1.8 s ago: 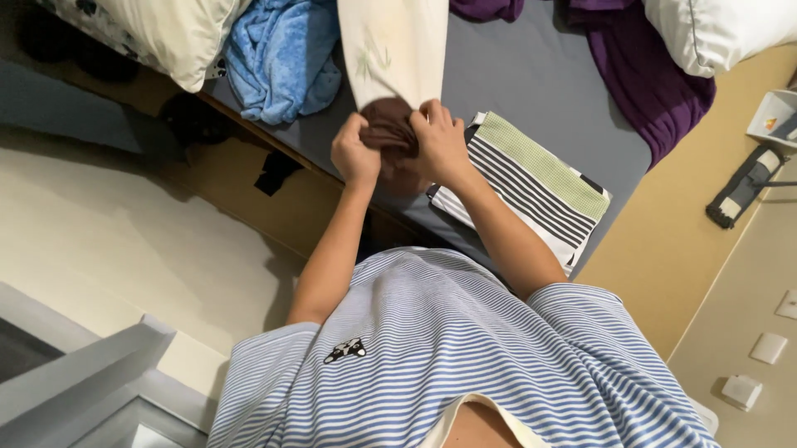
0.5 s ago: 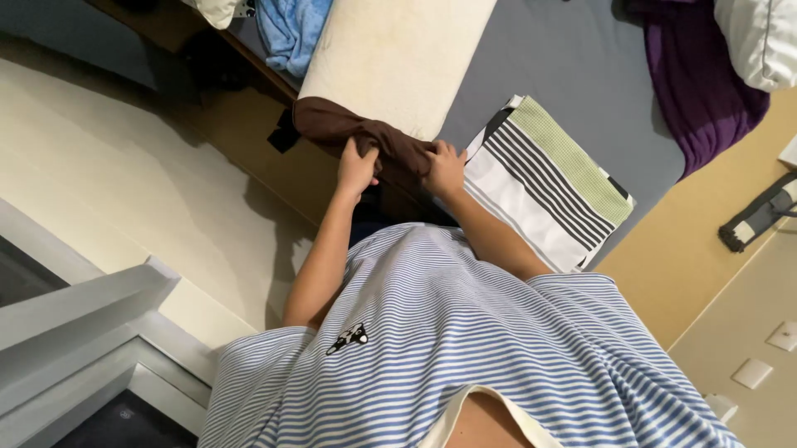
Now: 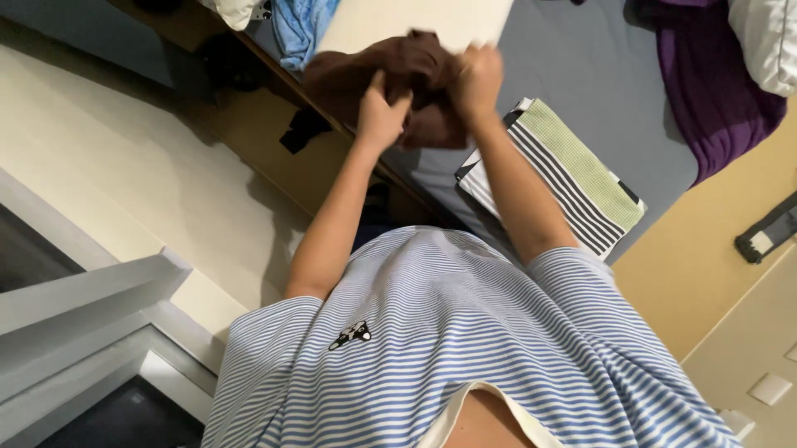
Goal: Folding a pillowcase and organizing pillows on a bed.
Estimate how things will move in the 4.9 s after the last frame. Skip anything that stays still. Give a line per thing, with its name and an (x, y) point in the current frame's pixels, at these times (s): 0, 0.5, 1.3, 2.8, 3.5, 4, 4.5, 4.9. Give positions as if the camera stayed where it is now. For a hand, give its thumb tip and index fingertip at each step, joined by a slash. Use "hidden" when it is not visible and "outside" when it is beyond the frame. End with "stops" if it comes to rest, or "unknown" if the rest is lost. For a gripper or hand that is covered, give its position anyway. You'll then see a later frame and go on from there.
brown pillowcase: (392, 85) (432, 65) (460, 80) (468, 69) (433, 68) (459, 64) (440, 85) (443, 86)
cream bamboo foam pillow: (417, 17) (425, 18) (449, 21) stops
left hand: (408, 89)/(394, 69) (397, 52)/(402, 10) (384, 41)/(413, 42) (396, 98)/(392, 81) (419, 61)/(414, 30) (410, 79)/(404, 66) (444, 67)/(435, 32) (432, 119)/(418, 80)
right hand: (453, 64)/(458, 70) (498, 53)/(505, 28) (527, 54)/(544, 38) (582, 20)/(560, 31) (447, 54)/(452, 29) (525, 13)/(529, 24) (463, 67)/(458, 42) (490, 48)/(502, 50)

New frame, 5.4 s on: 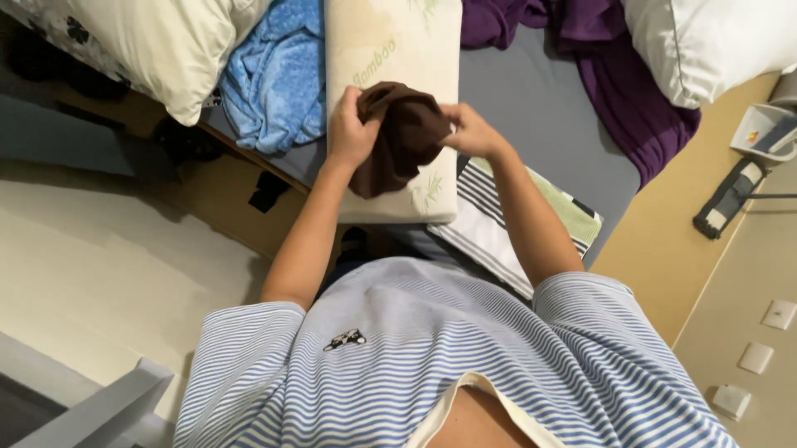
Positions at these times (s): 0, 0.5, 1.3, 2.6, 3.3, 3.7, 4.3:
brown pillowcase: (398, 134) (407, 156) (391, 111) (388, 115) (374, 121) (368, 105) (352, 128)
left hand: (383, 107)/(366, 101) (396, 143)/(402, 112) (352, 85)/(353, 91) (332, 78)/(330, 58) (400, 179)/(384, 153) (350, 131)/(348, 130) (278, 145)/(284, 144)
right hand: (427, 138)/(417, 117) (433, 122)/(433, 109) (457, 89)/(474, 85) (413, 131)/(415, 135) (413, 161)/(415, 159) (365, 147)/(367, 137) (416, 104)/(416, 91)

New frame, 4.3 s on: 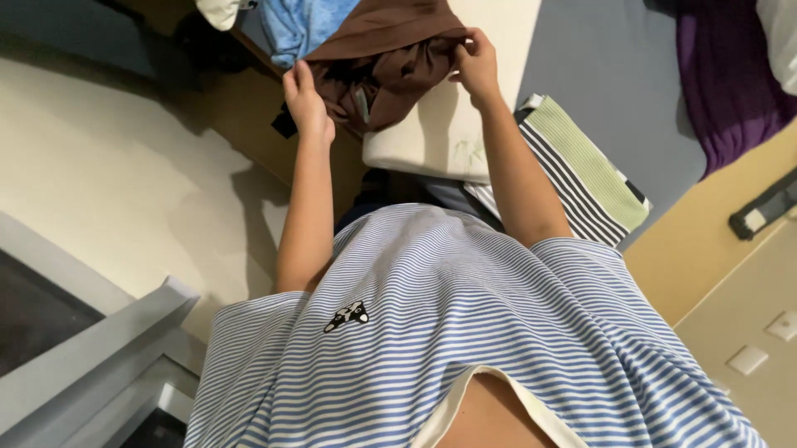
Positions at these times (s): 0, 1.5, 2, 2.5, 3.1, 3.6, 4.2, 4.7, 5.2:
brown pillowcase: (384, 60) (294, 70) (337, 51) (406, 50) (477, 50) outside (455, 45) (460, 37) (455, 42)
left hand: (298, 66)/(305, 65) (120, 90)/(58, 80) (195, 18)/(205, 10) outside (344, 68)/(346, 65) unknown

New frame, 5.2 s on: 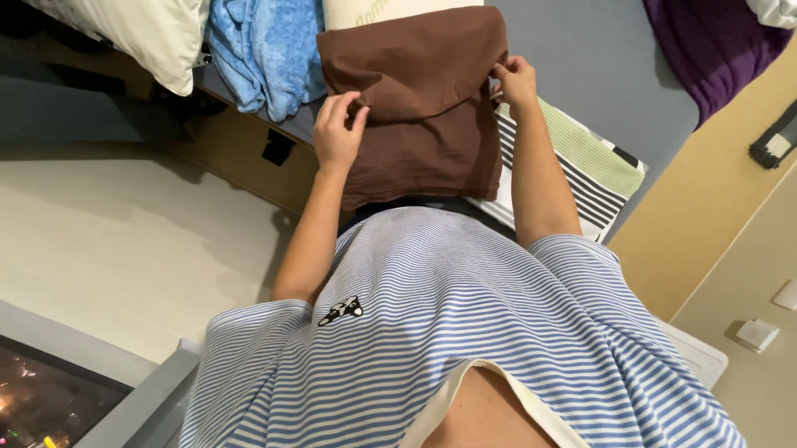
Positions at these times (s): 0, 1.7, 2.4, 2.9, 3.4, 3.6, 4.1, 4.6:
brown pillowcase: (417, 106) (495, 21) (488, 87) (503, 68) (477, 71) (479, 73) (481, 77) (482, 51)
left hand: (364, 108)/(357, 95) outside (484, 70)/(484, 51) (440, 73)/(419, 56) (407, 71)/(410, 63) (408, 83)/(406, 63) (413, 71)/(413, 65) outside
right hand: (494, 65)/(499, 64) outside (538, 46)/(548, 41) (642, 11)/(637, 17) (583, 41)/(587, 42) (549, 90)/(555, 83) (549, 98)/(555, 93) outside

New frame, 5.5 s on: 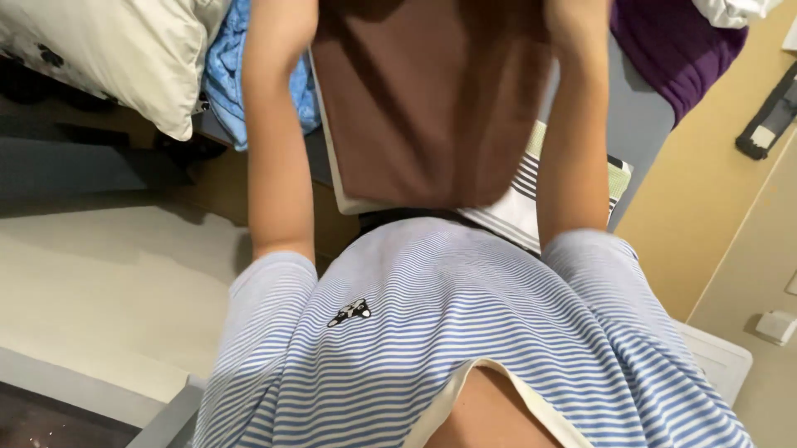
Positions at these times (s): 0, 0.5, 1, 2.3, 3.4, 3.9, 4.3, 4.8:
brown pillowcase: hidden hidden (395, 110) (408, 47) (420, 19) (451, 12) (477, 61) (534, 65)

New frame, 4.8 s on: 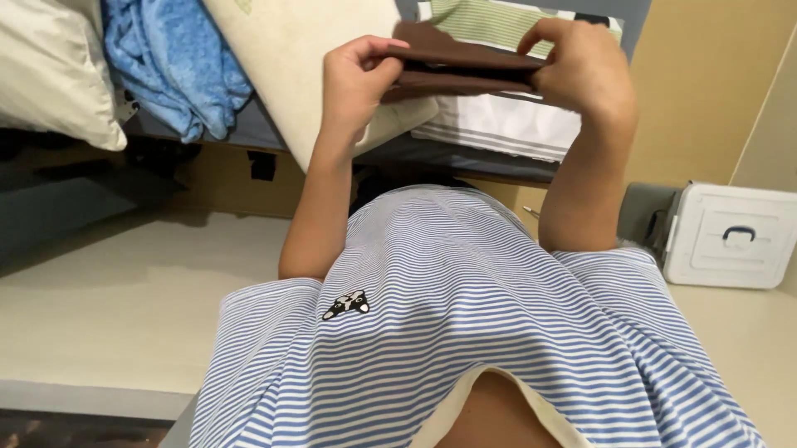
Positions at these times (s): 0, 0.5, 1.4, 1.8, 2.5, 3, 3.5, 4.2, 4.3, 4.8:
brown pillowcase: (461, 65) (485, 40) (500, 25) outside (483, 68) (487, 88) (487, 88) (487, 88) (487, 88) hidden
cream bamboo foam pillow: (299, 44) (299, 44) (299, 44) (299, 44) (299, 44) (299, 44) (272, 8) (262, 26) (266, 31) outside
left hand: (394, 58)/(401, 43) (486, 103)/(477, 46) (454, 96)/(457, 110) (387, 66)/(406, 60) (411, 116)/(388, 92) (413, 118)/(387, 85) (329, 127)/(289, 106) (333, 119)/(305, 111) (345, 122)/(317, 112) (435, 76)/(376, 70)

